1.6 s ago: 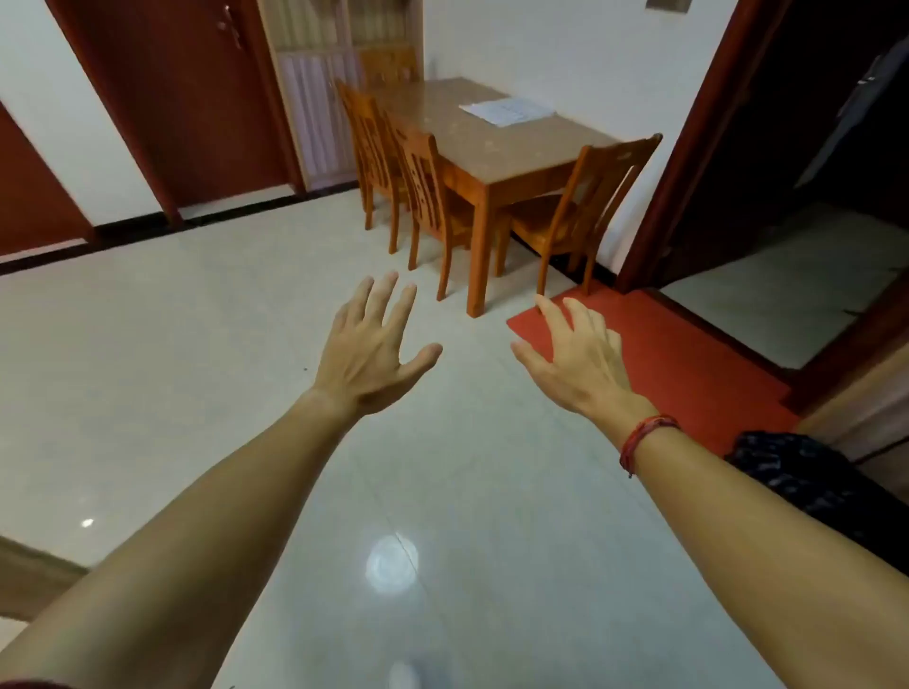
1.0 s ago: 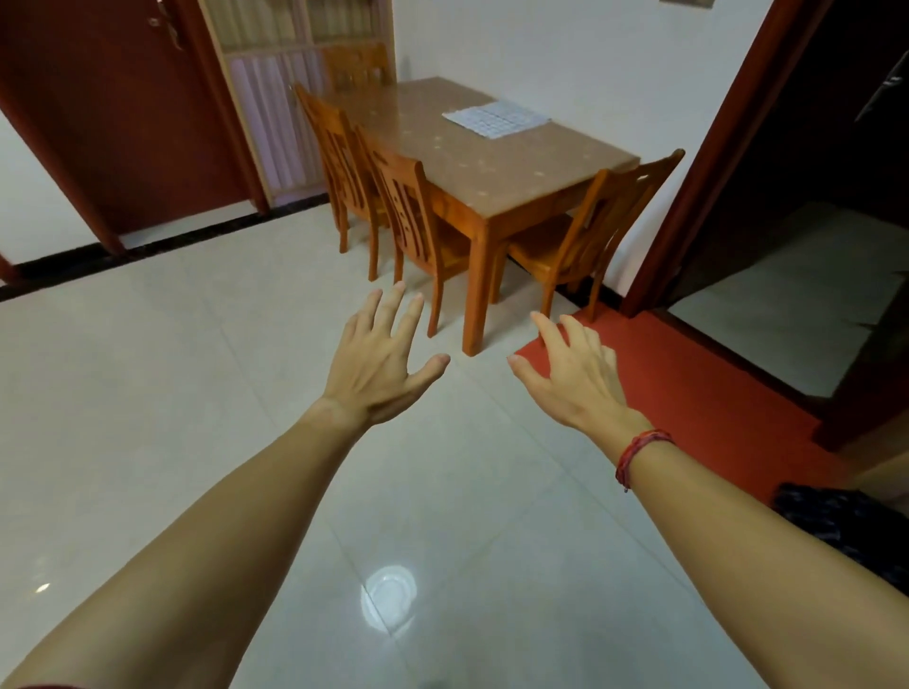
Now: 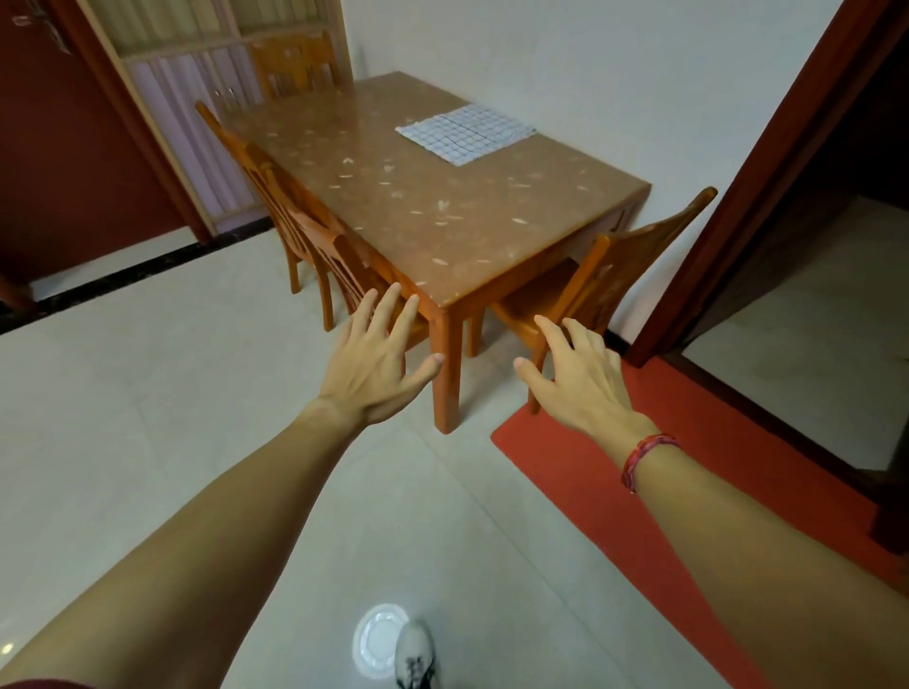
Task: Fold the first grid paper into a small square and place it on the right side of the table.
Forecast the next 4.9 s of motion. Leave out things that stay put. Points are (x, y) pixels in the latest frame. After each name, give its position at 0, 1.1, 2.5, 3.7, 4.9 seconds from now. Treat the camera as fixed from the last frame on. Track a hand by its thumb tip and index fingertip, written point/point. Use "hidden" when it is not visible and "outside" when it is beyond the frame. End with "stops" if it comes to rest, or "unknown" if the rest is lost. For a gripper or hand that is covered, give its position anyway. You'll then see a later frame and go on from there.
left hand: (441, 348)/(410, 292) (442, 174)/(429, 151) (444, 123)/(434, 115) (447, 154)/(444, 151) (448, 149)/(446, 157)
right hand: (523, 357)/(541, 315) (486, 174)/(500, 153) (474, 128)/(479, 114) (458, 156)/(462, 144) (470, 164)/(466, 160)

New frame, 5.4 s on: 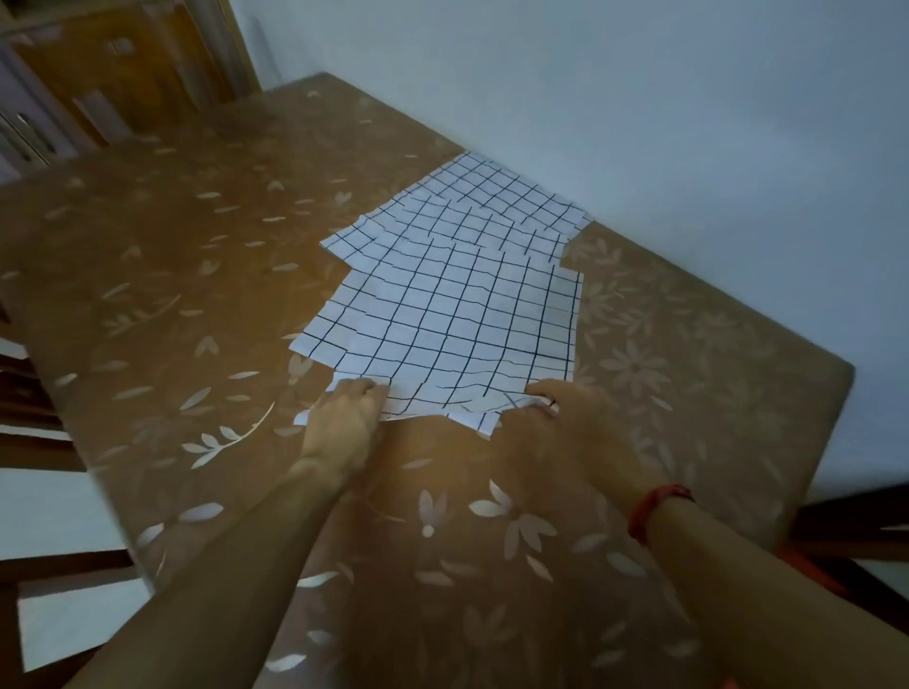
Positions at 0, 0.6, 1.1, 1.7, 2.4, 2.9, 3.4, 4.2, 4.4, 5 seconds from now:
white grid paper: (457, 338) (512, 439) (497, 597) (472, 616) (476, 559) (474, 556) (476, 571) (474, 572) (472, 575) (476, 580)
left hand: (367, 416)/(385, 385) (362, 512)/(361, 519) (361, 623)/outside (339, 559)/(328, 560) (337, 544)/(331, 508) (403, 607)/(402, 554) outside/(480, 640) outside/(372, 671) outside outside/(372, 649)
right hand: (534, 404)/(528, 416) (630, 524)/(653, 545) (646, 622)/(676, 643) (618, 598)/(620, 588) (589, 512)/(594, 513) (575, 535)/(583, 504) outside/(502, 632) outside/(566, 612) outside/(617, 608) (606, 642)/(619, 630)

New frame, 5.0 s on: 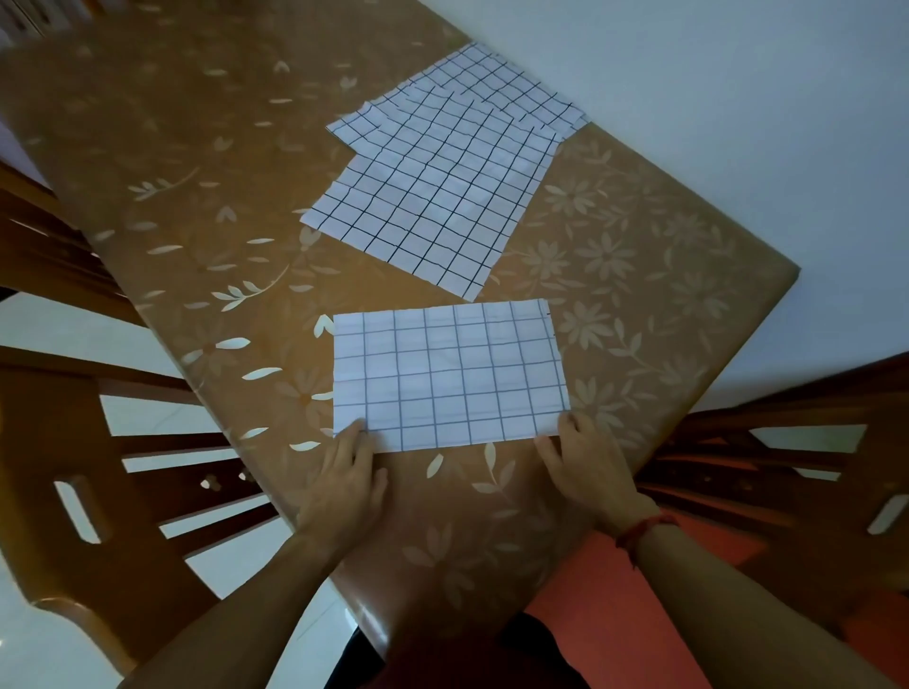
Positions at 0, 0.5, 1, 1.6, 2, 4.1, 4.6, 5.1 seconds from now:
white grid paper: (449, 375) (446, 374) (452, 373) (452, 373) (473, 370) hidden (443, 366) (444, 374)
left hand: (380, 466)/(370, 437) (467, 417)/(456, 366) (466, 422)/(455, 370) (462, 422)/(456, 368) (474, 429)/(473, 366) unknown
right hand: (543, 434)/(556, 434) (548, 370)/(556, 380) (556, 352)/(564, 370) (542, 366)/(545, 371) (565, 375)/(570, 377) unknown

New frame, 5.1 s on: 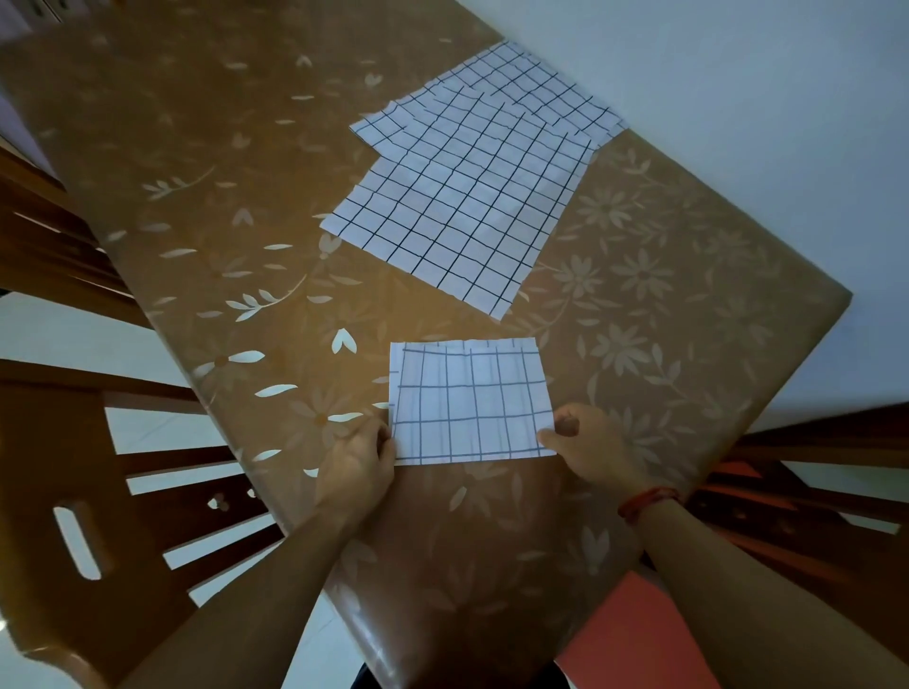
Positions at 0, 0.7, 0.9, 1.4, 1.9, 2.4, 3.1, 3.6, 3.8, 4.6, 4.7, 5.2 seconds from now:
left hand: (389, 436)/(385, 441) (428, 464)/(428, 447) (458, 489)/(454, 465) (451, 484)/(440, 466) (410, 486)/(402, 458) (404, 499)/(404, 458) (407, 486)/(402, 460) (424, 463)/(419, 447) (453, 443)/(449, 405) (467, 439)/(458, 392) stops
right hand: (543, 433)/(551, 435) (538, 420)/(545, 413) (509, 454)/(514, 419) (465, 498)/(483, 449) (458, 495)/(478, 442) (412, 516)/(420, 459) (514, 507)/(539, 446) (518, 470)/(537, 432) (524, 447)/(539, 422) (534, 385)/(535, 390) (531, 381)/(531, 386) (519, 400)/(522, 386)

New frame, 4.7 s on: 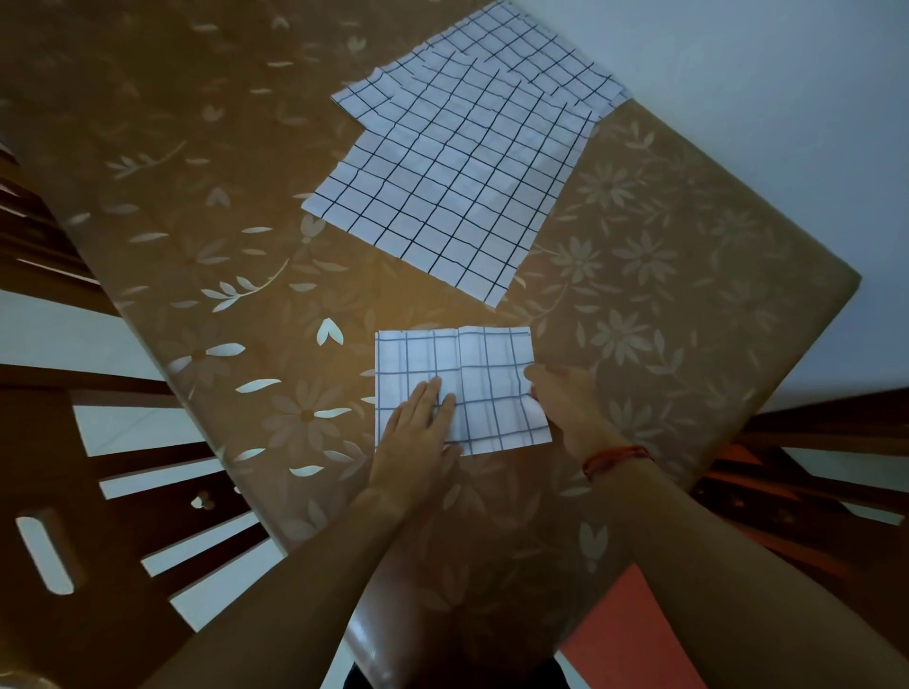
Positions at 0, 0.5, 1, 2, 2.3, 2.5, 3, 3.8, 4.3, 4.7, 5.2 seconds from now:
white grid paper: (460, 391) (460, 391) (481, 393) (475, 420) (473, 428) (471, 440) (469, 436) (462, 409) stops
left hand: (461, 434)/(450, 385) (458, 435)/(450, 387) (467, 457)/(467, 405) unknown
right hand: (528, 374)/(528, 379) (515, 393)/(518, 379) (529, 420)/(539, 416) unknown

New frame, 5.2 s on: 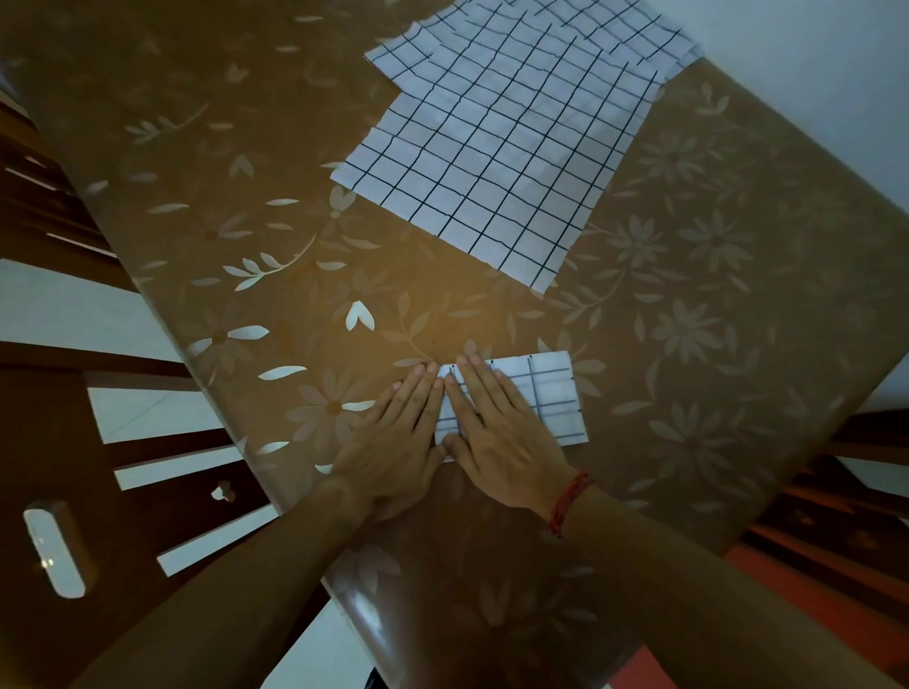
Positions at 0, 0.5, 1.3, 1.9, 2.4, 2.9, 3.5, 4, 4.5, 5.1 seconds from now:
white grid paper: (508, 403) (503, 407) (506, 407) (505, 407) (504, 407) (518, 401) (508, 418) (506, 442) (498, 431) (496, 410)
left hand: (448, 431)/(433, 379) (443, 439)/(433, 384) (442, 437)/(432, 385) (442, 438)/(432, 385) (441, 439)/(434, 384) (462, 436)/(460, 378) (488, 499)/(476, 444) (484, 482)/(466, 457) (459, 474)/(456, 450) (451, 431)/(438, 400)
right hand: (448, 430)/(457, 374) (545, 433)/(541, 372) (551, 416)/(543, 345) (543, 398)/(537, 366) (546, 369)/(569, 375) (565, 394)/(572, 406) (550, 437)/(548, 440) (566, 482)/(547, 452) (540, 463)/(539, 437) (528, 419)/(530, 391)

